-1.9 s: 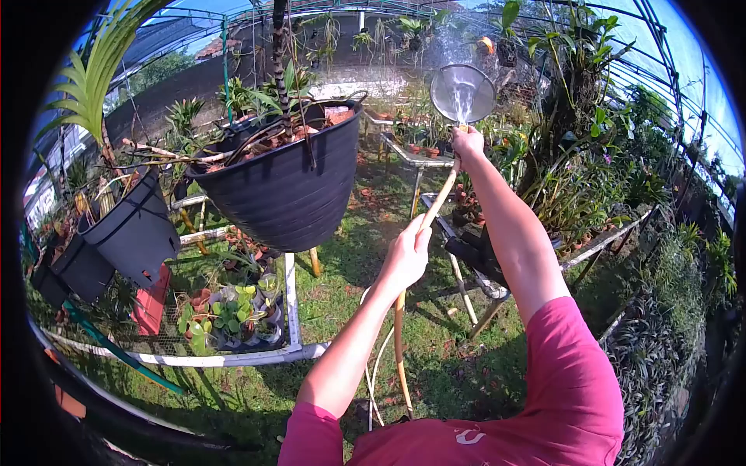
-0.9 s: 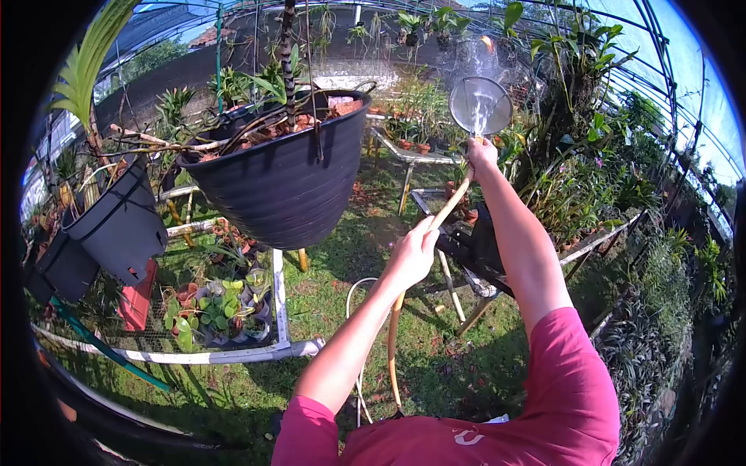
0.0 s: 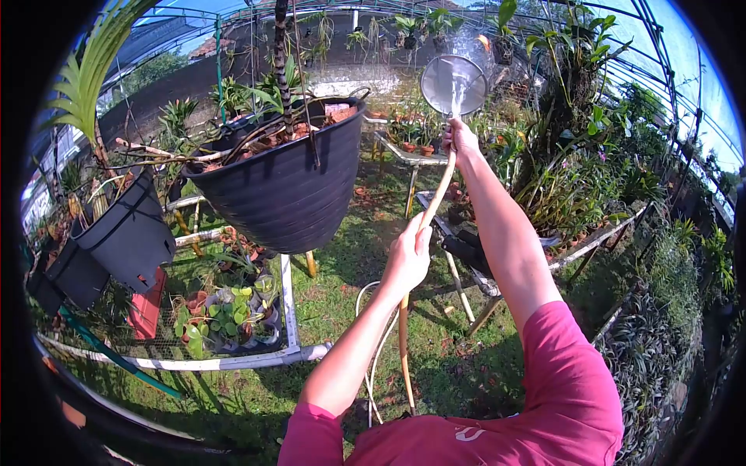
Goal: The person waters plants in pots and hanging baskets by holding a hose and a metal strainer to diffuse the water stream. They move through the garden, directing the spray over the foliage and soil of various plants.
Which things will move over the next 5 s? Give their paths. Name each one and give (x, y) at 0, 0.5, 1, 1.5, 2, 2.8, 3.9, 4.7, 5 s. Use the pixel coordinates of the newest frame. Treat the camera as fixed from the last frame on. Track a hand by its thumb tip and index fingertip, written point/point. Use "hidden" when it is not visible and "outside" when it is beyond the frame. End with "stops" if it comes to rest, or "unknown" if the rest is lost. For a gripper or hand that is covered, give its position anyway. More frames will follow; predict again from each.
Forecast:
round metal mesh strainer: (453, 87) (438, 79) (433, 83) (436, 84) (434, 83) (432, 79) (441, 88) (415, 88) (422, 84)
yellowish garden hose: (430, 211) (421, 211) (420, 212) (421, 214) (419, 213) (420, 210) (434, 207) (409, 172) (415, 166)
left hand: (426, 230)/(422, 217) (416, 231)/(413, 219) (413, 233)/(410, 221) (414, 236)/(411, 221) (412, 234)/(410, 220) (412, 232)/(411, 218) (424, 231)/(420, 216) (411, 185)/(407, 177) (416, 173)/(413, 167)
right hand: (450, 118)/(451, 123) (436, 117)/(436, 117) (433, 120)/(433, 121) (434, 122)/(433, 122) (433, 120)/(432, 121) (430, 118)/(429, 119) (441, 124)/(443, 126) (412, 111)/(411, 112) (417, 110)/(419, 109)

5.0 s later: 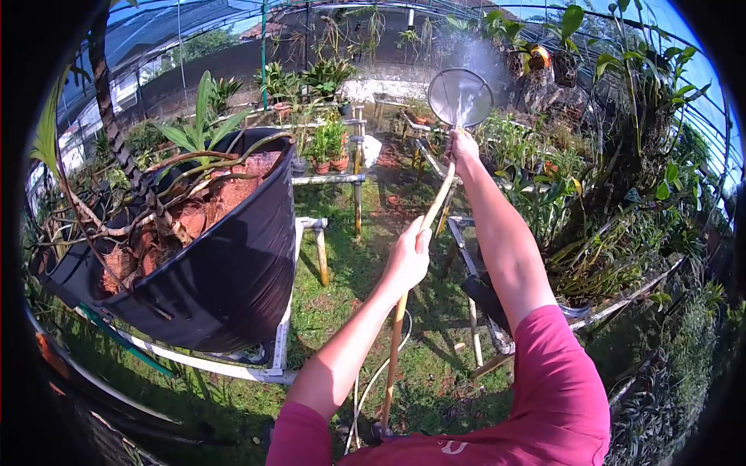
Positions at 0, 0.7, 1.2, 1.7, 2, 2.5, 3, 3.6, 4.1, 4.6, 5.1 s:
round metal mesh strainer: (459, 99) (459, 89) (458, 78) (500, 95) (544, 109) (585, 233) (662, 288) hidden hidden hidden outside
yellowish garden hose: (432, 212) (440, 199) (443, 196) (451, 231) (471, 291) (485, 396) outside outside hidden hidden hidden
left hand: (426, 231)/(426, 219) (434, 221)/(434, 211) (435, 217)/(436, 205) (444, 254)/(443, 238) (463, 326)/(461, 302) (465, 444)/(467, 420) outside unknown
right hand: (450, 133)/(452, 132) (453, 121)/(452, 123) (453, 113)/(453, 114) (483, 133)/(484, 134) (523, 159)/(524, 160) (547, 278)/(548, 279) (614, 347)/(614, 342) (666, 427)/(665, 422) unknown

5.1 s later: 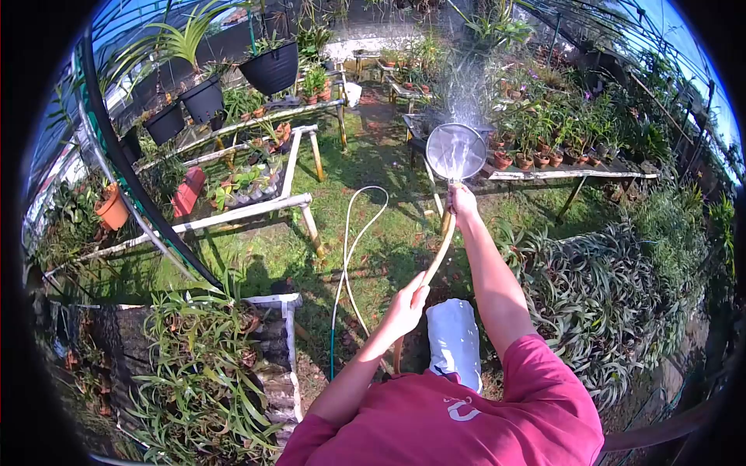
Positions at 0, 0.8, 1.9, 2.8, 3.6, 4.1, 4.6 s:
round metal mesh strainer: (456, 153) (417, 213) (478, 57) (511, 131) (485, 256) (523, 293) (573, 356)
yellowish garden hose: (437, 260) (397, 334) (450, 255) (491, 285) (439, 402) (450, 435) outside
left hand: (425, 290)/(424, 275) (382, 360)/(390, 359) (443, 283)/(447, 294) (490, 314)/(490, 322) (425, 423)/(426, 431) (432, 448)/(428, 463) outside
right hand: (449, 184)/(451, 186) (413, 252)/(413, 253) (470, 113)/(471, 115) (502, 176)/(502, 176) (468, 306)/(466, 306) (493, 346)/(492, 339) (547, 395)/(546, 393)

